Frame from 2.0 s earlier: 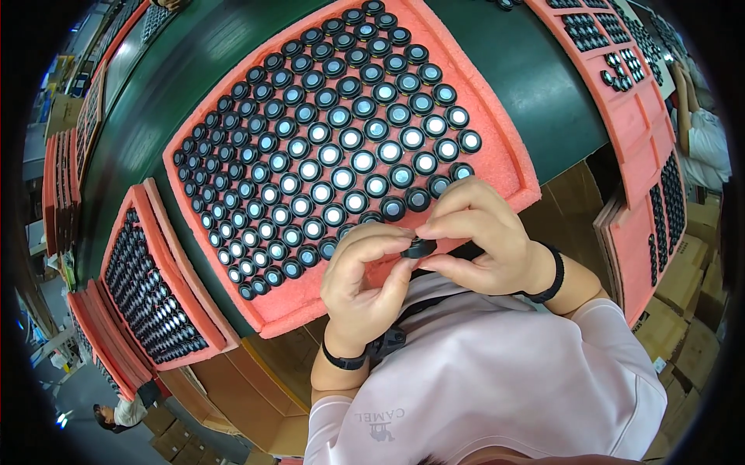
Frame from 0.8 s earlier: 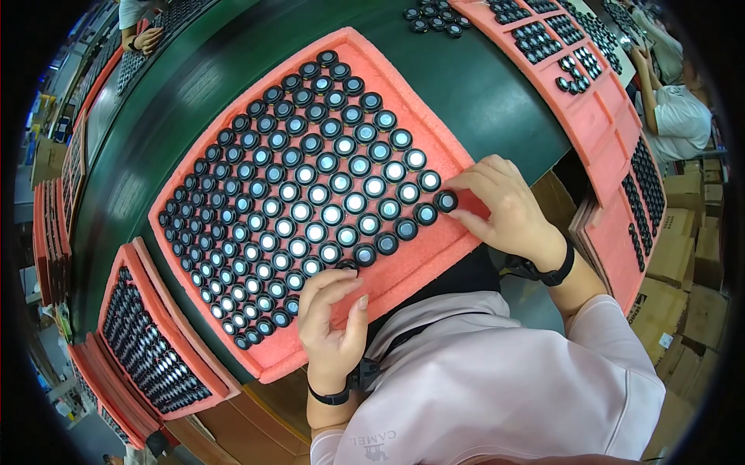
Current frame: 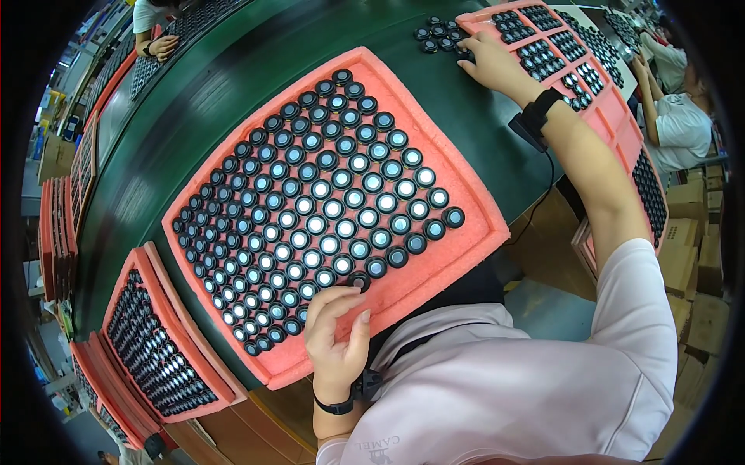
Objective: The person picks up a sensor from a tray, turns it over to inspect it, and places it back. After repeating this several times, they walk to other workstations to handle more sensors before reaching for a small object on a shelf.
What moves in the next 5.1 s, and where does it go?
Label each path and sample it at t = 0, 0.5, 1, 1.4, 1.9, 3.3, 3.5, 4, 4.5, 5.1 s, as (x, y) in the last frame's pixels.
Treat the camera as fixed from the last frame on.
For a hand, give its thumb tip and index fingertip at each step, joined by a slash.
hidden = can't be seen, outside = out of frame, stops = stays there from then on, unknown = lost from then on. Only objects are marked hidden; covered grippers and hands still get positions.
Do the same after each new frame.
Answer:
round black sensor: (359, 281) (359, 281) (359, 281) (349, 307) (381, 306) (387, 305) (383, 300) (378, 294) (381, 295) (371, 274)
round black sensor: (464, 55) (449, 45) (434, 133) (393, 306) (405, 290) (395, 294) (393, 290) (390, 283) (401, 273) (490, 123)
left hand: (365, 311)/(358, 299) (366, 309)/(359, 297) (371, 303)/(361, 279) (364, 312)/(349, 287) (385, 312)/(372, 295) (388, 311)/(377, 292) (383, 308)/(373, 286) (380, 307)/(367, 273) (377, 306)/(373, 281) (373, 297)/(346, 260)
right hand: (464, 60)/(462, 41) (451, 48)/(445, 35) (407, 228)/(386, 214) (388, 314)/(369, 297) (411, 302)/(407, 278) (407, 300)/(400, 282) (409, 296)/(396, 276) (414, 285)/(390, 263) (424, 270)/(403, 248) (495, 131)/(493, 108)

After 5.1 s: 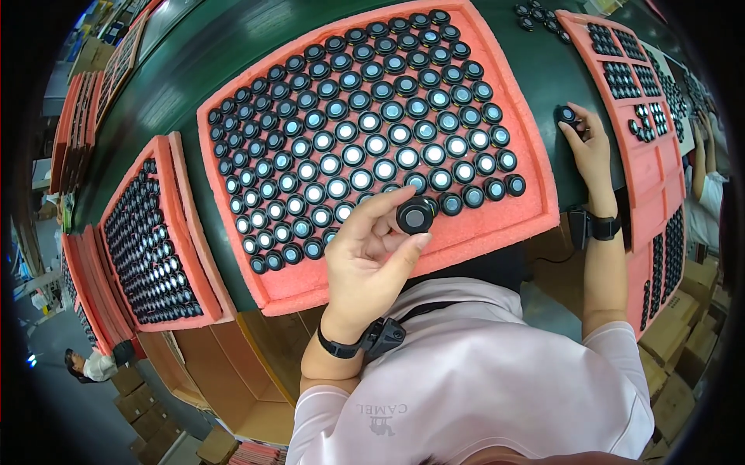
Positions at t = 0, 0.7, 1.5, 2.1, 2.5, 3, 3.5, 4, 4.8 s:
round black sensor: (414, 216) (416, 228) (404, 232) (388, 234) (386, 236) (374, 233) (362, 255) (359, 289) (361, 362)
round black sensor: (566, 114) (563, 114) (564, 115) (566, 116) (563, 115) (554, 92) stops
round black sensor: (580, 127) (579, 126) (578, 127) (570, 131) (566, 128) (562, 116) (563, 116) (561, 121) hidden
left hand: (423, 235)/(407, 187) (420, 246)/(413, 205) (417, 243)/(406, 217) (392, 238)/(380, 210) (392, 242)/(381, 218) (381, 239)/(369, 213) (368, 261)/(356, 238) (359, 292)/(351, 274) (367, 365)/(355, 356)
right hand: (565, 124)/(569, 103) (564, 125)/(568, 104) (563, 128)/(569, 108) (556, 129)/(566, 109) (552, 128)/(563, 108) (556, 125)/(562, 109) (559, 123)/(562, 108) (562, 129)/(564, 114) (491, 240)/(483, 232)

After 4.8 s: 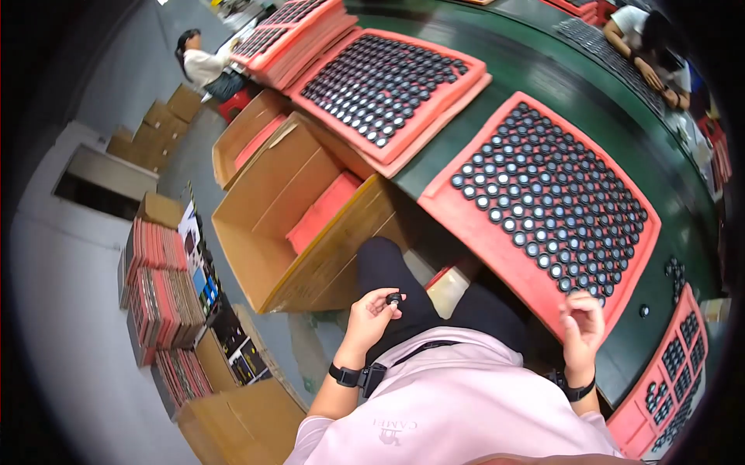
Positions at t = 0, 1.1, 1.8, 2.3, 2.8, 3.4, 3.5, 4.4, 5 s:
round black sensor: (393, 299) (302, 343) (248, 447) outside outside hidden hidden hidden hidden
left hand: (394, 305)/(397, 291) (302, 344)/(301, 337) (245, 446)/(247, 441) outside outside unknown
right hand: (569, 313)/(573, 303) (291, 273)/(289, 274) (191, 378)/(194, 382) (191, 457)/(195, 459) outside unknown

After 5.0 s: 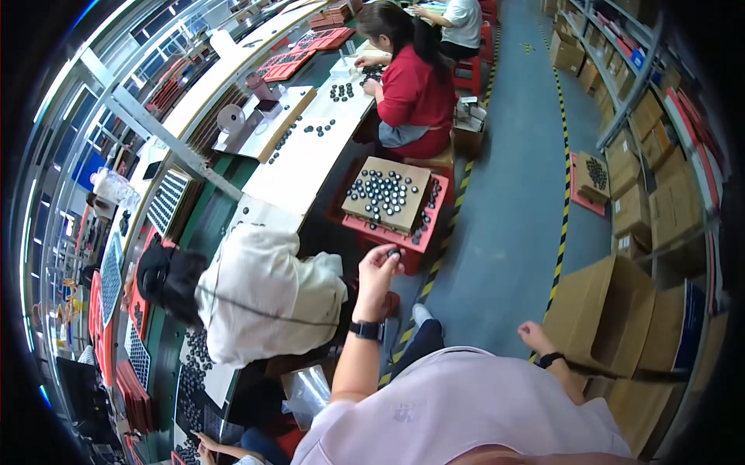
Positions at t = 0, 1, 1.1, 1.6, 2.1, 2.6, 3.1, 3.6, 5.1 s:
round black sensor: (395, 253) (358, 117) (355, 115) (353, 110) (353, 111) (354, 110) (355, 111) (376, 166) (387, 286)
left hand: (396, 251)/(394, 243) (358, 117)/(358, 115) (357, 114)/(357, 113) (354, 111)/(352, 108) (355, 112)/(352, 109) (355, 109)/(354, 108) (356, 109)/(354, 108) (376, 164)/(376, 162) (383, 286)/(380, 287)
right hand: (518, 331)/(519, 330) (522, 255)/(523, 264) (518, 255)/(520, 265) (498, 243)/(504, 253) (501, 249)/(506, 257) (499, 245)/(503, 253) (506, 251)/(510, 258) (501, 238)/(506, 245) (473, 206)/(477, 205)

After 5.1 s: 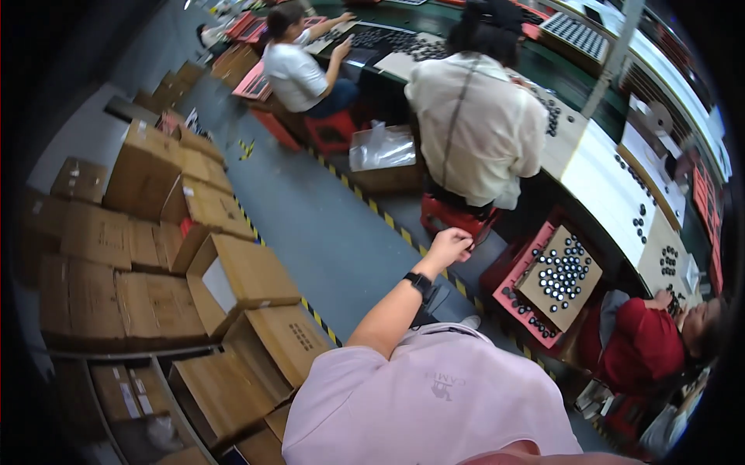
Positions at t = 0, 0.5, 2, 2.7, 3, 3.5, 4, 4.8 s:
round black sensor: (469, 245) (372, 241) (379, 253) (317, 250) (347, 231) (378, 186) (307, 176) (247, 170)
left hand: (470, 240)/(471, 238) (373, 241)/(376, 235) (379, 259)/(385, 251) (317, 249)/(320, 246) (346, 229)/(349, 225) (377, 188)/(382, 184) (307, 209)/(308, 208) (244, 171)/(247, 167)
right hand: (511, 364)/(511, 368) (467, 321)/(468, 322) (480, 340)/(477, 343) (422, 288)/(424, 290) (459, 323)/(462, 326) (450, 271)/(452, 274) (419, 250)/(420, 257) (342, 183)/(346, 184)

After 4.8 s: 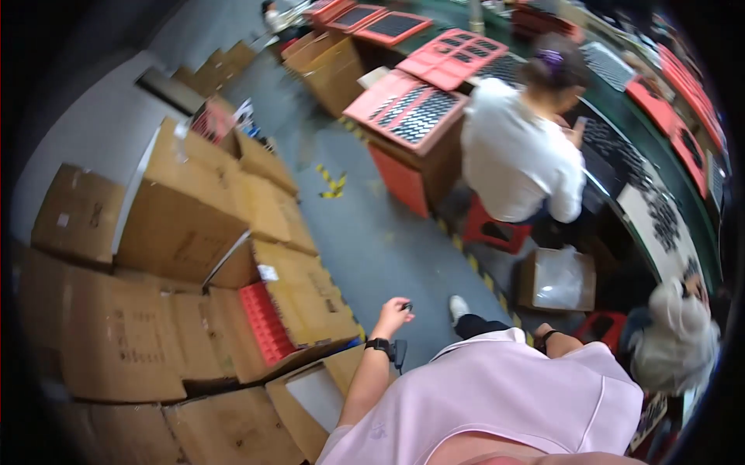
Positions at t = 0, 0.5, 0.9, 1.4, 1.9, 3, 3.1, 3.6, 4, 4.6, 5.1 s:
round black sensor: (406, 307) (361, 247) (333, 208) (307, 172) hidden (454, 303) (465, 324) (555, 439) outside (647, 436) hidden
left hand: (403, 309)/(404, 300) (346, 335)/(347, 335) (292, 236)/(294, 237) (306, 171)/(309, 170) (316, 164)/(319, 164) (446, 300)/(460, 306) (460, 322)/(474, 328) (549, 319)/(548, 318) (564, 304)/(560, 307) (533, 359)/(533, 363) (508, 351)/(507, 351)
right hand: (524, 331)/(527, 332) (401, 206)/(404, 211) (405, 206)/(406, 212) (363, 156)/(363, 160) (379, 266)/(380, 270) (446, 306)/(450, 308) (459, 325)/(462, 327) (556, 439)/(554, 437) outside (646, 452)/(649, 447) (578, 412)/(574, 414)

